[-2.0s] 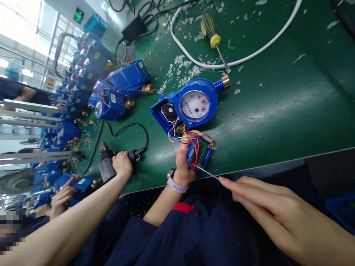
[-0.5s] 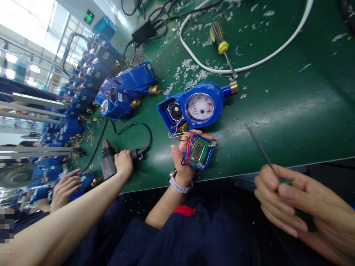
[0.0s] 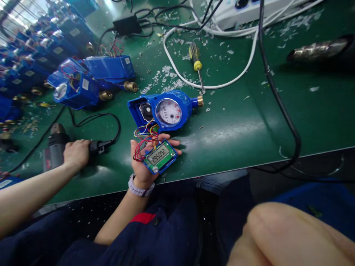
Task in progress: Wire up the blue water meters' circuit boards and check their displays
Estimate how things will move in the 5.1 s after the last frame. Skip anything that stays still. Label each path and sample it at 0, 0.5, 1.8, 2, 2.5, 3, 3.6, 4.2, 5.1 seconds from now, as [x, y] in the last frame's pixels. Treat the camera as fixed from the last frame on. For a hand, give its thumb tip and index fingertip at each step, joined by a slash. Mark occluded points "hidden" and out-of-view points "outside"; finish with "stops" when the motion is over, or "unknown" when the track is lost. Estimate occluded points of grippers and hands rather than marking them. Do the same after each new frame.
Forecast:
LCD circuit board in blue tray: [160, 157] [162, 163] [155, 162] [152, 156] [158, 157] stops
dark green-handled flat screwdriver: hidden hidden [189, 142] [184, 150] [173, 156] [173, 149] stops
left hand: [135, 137]/[166, 137] [132, 147]/[169, 148] [154, 162]/[149, 143] [143, 155]/[147, 144] [169, 168]/[153, 145] [169, 172]/[154, 147] [170, 170]/[154, 142] [168, 171]/[155, 145] [167, 169]/[155, 146]

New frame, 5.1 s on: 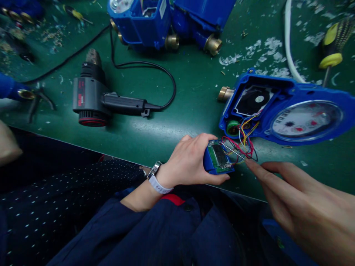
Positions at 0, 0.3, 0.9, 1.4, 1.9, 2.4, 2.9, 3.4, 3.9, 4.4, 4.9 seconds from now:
LCD circuit board in blue tray: [219, 158] [220, 159] [219, 157] [238, 155] [249, 159] [258, 157] [260, 161] [259, 161] [257, 162] [260, 165] [254, 165]
dark green-handled flat screwdriver: [250, 161] [249, 164] [272, 178] [287, 109] [283, 120] [306, 112] [306, 110] [292, 115] [306, 119] [343, 131] [310, 125]
left hand: [227, 176]/[218, 141] [227, 177]/[219, 143] [228, 177]/[220, 138] [248, 176]/[249, 127] [262, 186]/[262, 128] [273, 193]/[271, 125] [271, 187]/[281, 128] [269, 190]/[280, 128] [268, 188]/[273, 132] [271, 188]/[278, 133] [266, 190]/[270, 138]
right hand: [269, 181]/[247, 160] [278, 187]/[247, 164] [263, 181]/[266, 180] [267, 122]/[259, 117] [275, 130]/[274, 135] [277, 125]/[275, 130] [268, 126]/[276, 133] [267, 132]/[258, 130] [296, 128]/[275, 122] [294, 144]/[313, 146] [272, 135]/[282, 138]

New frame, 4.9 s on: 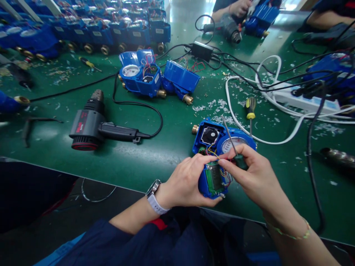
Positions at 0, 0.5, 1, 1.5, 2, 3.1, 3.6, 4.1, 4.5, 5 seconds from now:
dark green-handled flat screwdriver: [236, 153] [249, 169] [232, 158] [234, 159] [236, 161] [272, 195] [266, 195] [260, 195] [241, 189] [237, 185]
left hand: [223, 198]/[218, 160] [221, 198]/[218, 157] [220, 195]/[222, 163] [223, 196]/[224, 163] [224, 200]/[224, 162] [229, 208]/[222, 152] [228, 206]/[220, 156] [227, 205]/[219, 149] [227, 204]/[219, 150] [226, 198]/[222, 162]
right hand: [220, 158]/[226, 160] [248, 171]/[240, 171] [219, 164]/[222, 160] [223, 164]/[217, 166] [224, 165]/[218, 166] [260, 193]/[259, 182] unknown

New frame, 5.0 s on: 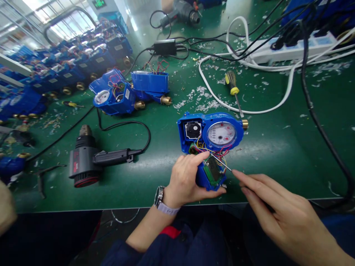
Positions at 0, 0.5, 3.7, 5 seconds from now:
LCD circuit board in blue tray: [212, 172] [211, 172] [198, 174] [199, 180]
dark green-handled flat screwdriver: [235, 173] [235, 174] [217, 170] [216, 176]
left hand: [228, 190]/[210, 154] [224, 188]/[210, 153] [206, 187]/[194, 160] [191, 171]/[198, 165]
right hand: [247, 189]/[231, 173] [242, 185]/[229, 173] [234, 181]/[218, 170] [231, 182]/[216, 173]

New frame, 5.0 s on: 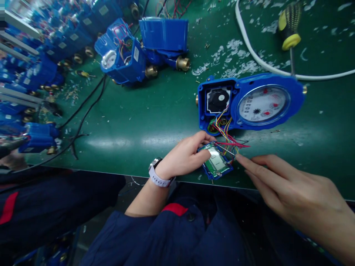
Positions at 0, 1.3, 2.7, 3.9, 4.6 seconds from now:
LCD circuit board in blue tray: [216, 161] [232, 165] [237, 165] [242, 169] [240, 166]
dark green-handled flat screwdriver: [240, 159] [248, 136] [244, 134] [243, 134] [241, 133]
left hand: [208, 151]/[217, 144] [224, 157]/[226, 149] [236, 173]/[226, 142] [240, 177]/[224, 141] [236, 173]/[222, 142]
right hand: [259, 169]/[239, 156] [234, 145]/[234, 149] [233, 144]/[229, 144] [226, 150]/[231, 146] [231, 146]/[228, 146]

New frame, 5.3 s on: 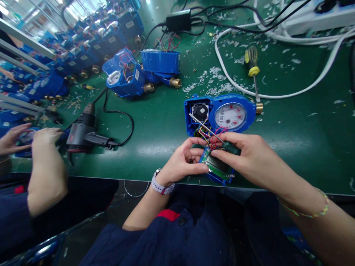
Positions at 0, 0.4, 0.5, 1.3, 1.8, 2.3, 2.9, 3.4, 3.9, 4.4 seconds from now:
dark green-handled flat screwdriver: [221, 141] [278, 136] [293, 134] [251, 134] stops
left hand: [212, 170]/[205, 145] [211, 171]/[206, 146] [211, 171]/[206, 146] [209, 154]/[206, 150] [212, 151]/[208, 153] [211, 148]/[210, 152] [213, 158]/[203, 158] [212, 155]/[197, 159] [207, 155]/[196, 159] [208, 154]/[200, 157]
right hand: [212, 150]/[207, 147] [257, 145]/[262, 127] [267, 142]/[280, 119] [222, 181]/[230, 153] [223, 179]/[231, 153] [226, 178]/[233, 152] [224, 178]/[231, 153] [224, 179]/[231, 154] stops

